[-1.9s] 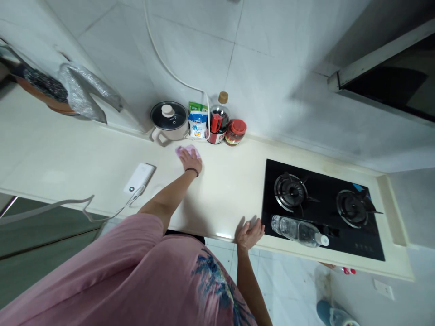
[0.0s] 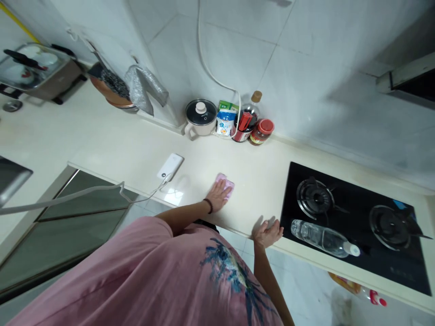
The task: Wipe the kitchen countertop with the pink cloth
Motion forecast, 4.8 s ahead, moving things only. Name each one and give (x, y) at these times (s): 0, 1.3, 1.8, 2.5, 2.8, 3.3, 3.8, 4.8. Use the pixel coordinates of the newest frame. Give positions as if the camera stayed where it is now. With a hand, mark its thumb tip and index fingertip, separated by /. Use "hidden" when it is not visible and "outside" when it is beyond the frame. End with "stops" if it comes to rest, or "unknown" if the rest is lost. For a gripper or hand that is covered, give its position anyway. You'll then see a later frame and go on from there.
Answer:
pink cloth: (225, 185) (226, 191) (274, 195) (265, 216) (242, 210) (231, 205) (274, 180) (238, 156)
left hand: (226, 201)/(229, 188) (180, 190)/(183, 181) stops
right hand: (266, 223)/(277, 220) (218, 201)/(220, 191) (265, 196)/(271, 191) (256, 226)/(258, 213) (236, 225)/(235, 212) (227, 220)/(223, 208) (265, 181)/(270, 177) (230, 162)/(234, 155)

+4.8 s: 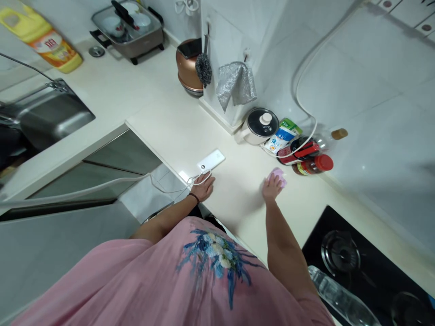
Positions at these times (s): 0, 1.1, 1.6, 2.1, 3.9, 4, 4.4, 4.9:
pink cloth: (277, 177) (245, 194) (242, 192) (233, 174) (238, 155) (258, 169) (280, 205) (248, 149)
clear plastic water bottle: (341, 301) (341, 301) (341, 301) (350, 298) stops
left hand: (211, 187)/(214, 179) (210, 186)/(213, 177) (241, 207)/(246, 196) (231, 189)/(235, 180) (244, 166)/(243, 155) (256, 182)/(260, 172) (274, 217)/(279, 211) (259, 164)/(256, 155)
right hand: (267, 179)/(271, 174) (239, 200)/(243, 191) unknown

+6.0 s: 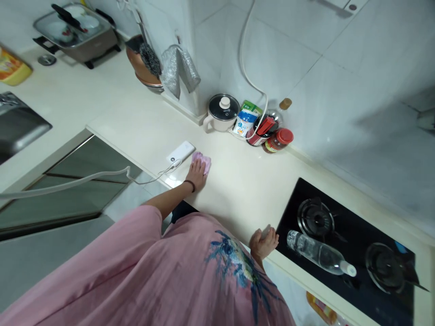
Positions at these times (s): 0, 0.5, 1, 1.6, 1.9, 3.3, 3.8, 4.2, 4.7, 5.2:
pink cloth: (201, 162) (239, 196) (184, 177) (226, 196) (225, 196) hidden (245, 168) (243, 162) (242, 155) (282, 158)
left hand: (205, 175)/(203, 163) (234, 210)/(240, 201) (184, 190)/(186, 178) (221, 208)/(227, 198) (186, 178)/(190, 169) (186, 181)/(189, 170) stops
right hand: (260, 231)/(269, 227) (260, 231)/(269, 227) (260, 231)/(270, 227) (260, 230)/(272, 226) (214, 199)/(223, 190) unknown

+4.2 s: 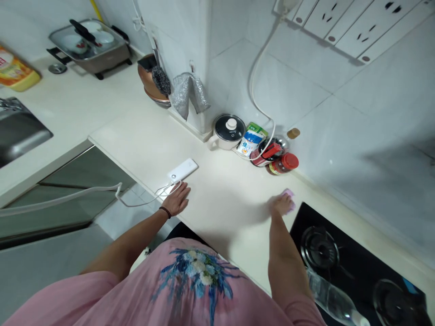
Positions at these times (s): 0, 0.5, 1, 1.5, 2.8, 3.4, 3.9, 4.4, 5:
pink cloth: (247, 182) (245, 174) (286, 179) (297, 192) (265, 252) (202, 217) (207, 216) (210, 195) (231, 215)
clear plastic water bottle: (334, 302) (334, 302) (334, 302) (334, 302) (334, 302) (334, 302) (327, 295) (323, 291) (317, 287)
left hand: (186, 200)/(191, 189) (186, 200)/(190, 188) (186, 201)/(190, 188) (185, 201)/(190, 188) (187, 201)/(192, 190) (186, 201)/(191, 189) (209, 228)/(217, 216) (215, 208)/(220, 195) (235, 229)/(241, 216)

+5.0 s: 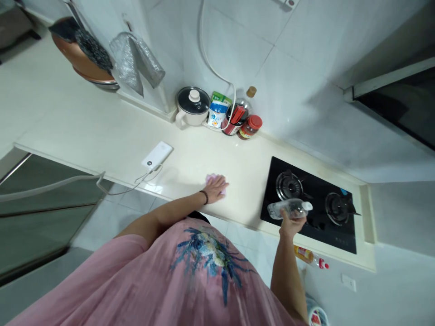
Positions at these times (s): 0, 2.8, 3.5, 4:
pink cloth: (216, 184) (248, 150) (262, 162) (198, 166)
clear plastic water bottle: (289, 209) (298, 218) stops
left hand: (222, 193)/(225, 182) (173, 185)/(173, 173) stops
right hand: (282, 207)/(298, 209) (236, 150)/(238, 144) (256, 164)/(259, 157) (195, 174)/(194, 164)

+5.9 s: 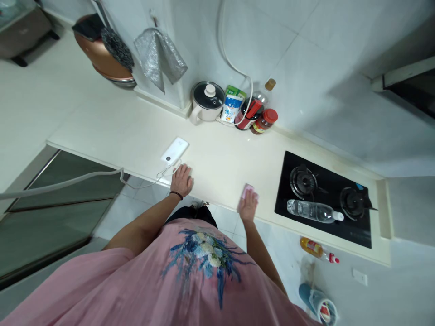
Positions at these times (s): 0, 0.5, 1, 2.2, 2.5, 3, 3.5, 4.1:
pink cloth: (249, 194) (208, 170) (260, 167) (206, 129) (196, 156) (236, 168) (187, 177) (226, 193)
left hand: (191, 180)/(191, 168) (191, 179)/(192, 169) (191, 179)/(192, 169) (192, 180)/(190, 167) (193, 179)/(188, 167) (192, 180)/(188, 166) (174, 174)/(178, 168) (185, 178)/(187, 170)
right hand: (243, 200)/(247, 190) (203, 180)/(204, 169) (251, 165)/(257, 159) (201, 135)/(200, 127) (194, 165)/(190, 157) (231, 175)/(232, 165) (183, 190)/(178, 180) (224, 203)/(219, 192)

